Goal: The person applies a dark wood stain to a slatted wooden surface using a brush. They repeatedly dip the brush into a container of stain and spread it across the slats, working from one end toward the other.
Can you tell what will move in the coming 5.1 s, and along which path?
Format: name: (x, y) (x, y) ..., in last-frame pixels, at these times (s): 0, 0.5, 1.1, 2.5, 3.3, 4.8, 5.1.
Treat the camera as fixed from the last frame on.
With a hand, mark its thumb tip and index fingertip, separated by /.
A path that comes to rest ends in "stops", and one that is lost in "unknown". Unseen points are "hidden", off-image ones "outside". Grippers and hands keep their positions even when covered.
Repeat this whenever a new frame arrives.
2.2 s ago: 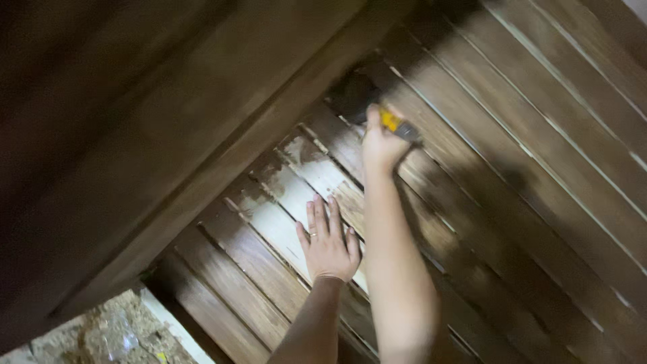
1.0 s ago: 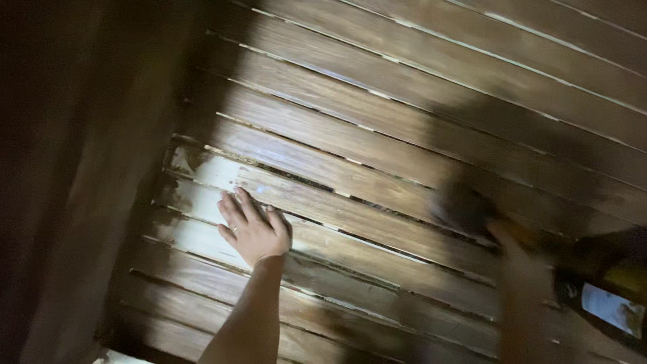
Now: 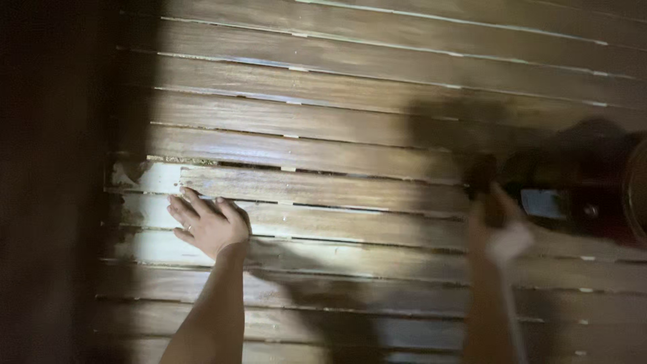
paintbrush with yellow and black handle: (488, 198) (202, 199) (363, 227) (167, 176) (294, 198) (279, 174) (190, 163)
left hand: (220, 199)/(182, 188) (182, 259)/(146, 248) (234, 267)/(198, 254) (232, 246)/(198, 240) (236, 244)/(201, 239) (244, 240)/(209, 234) (242, 240)/(208, 233)
right hand: (469, 198)/(487, 196) (203, 225)/(207, 220) (349, 256)/(347, 242) (172, 189)/(171, 180) (277, 193)/(285, 188) (257, 176)/(271, 163) (190, 169)/(188, 163)

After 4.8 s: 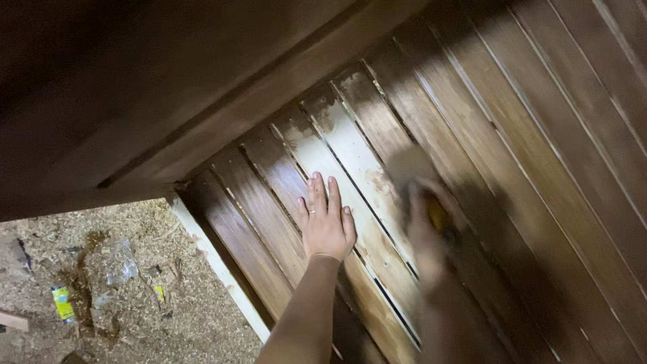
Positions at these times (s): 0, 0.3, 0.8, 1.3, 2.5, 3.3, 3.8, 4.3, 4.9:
paintbrush with yellow and black handle: (427, 197) (385, 121) (365, 104) (369, 107) (345, 131) (364, 194) (342, 160) (329, 150) (373, 166)
right hand: (413, 181)/(426, 181) (381, 125)/(384, 120) (358, 112)/(364, 101) (368, 94)/(370, 84) (346, 122)/(347, 113) (357, 196)/(360, 186) (335, 160)/(341, 148) (323, 162)/(323, 154) (368, 172)/(369, 167)

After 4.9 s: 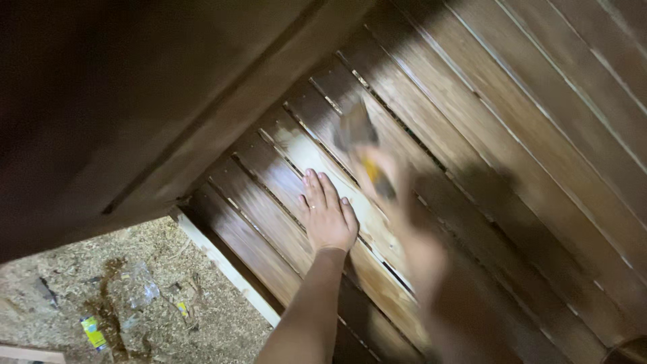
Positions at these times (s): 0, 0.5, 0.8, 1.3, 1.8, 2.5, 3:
paintbrush with yellow and black handle: (366, 155) (434, 270) (343, 153) (503, 336) outside outside outside
left hand: (343, 200)/(318, 173) (340, 197)/(314, 170) (332, 197)/(307, 170) (344, 207)/(328, 175) (457, 331)/(456, 291) (450, 329)/(444, 290) (386, 305)/(367, 270)
right hand: (362, 161)/(362, 156) (419, 251)/(421, 244) (334, 161)/(336, 151) (492, 343)/(496, 331) outside outside outside

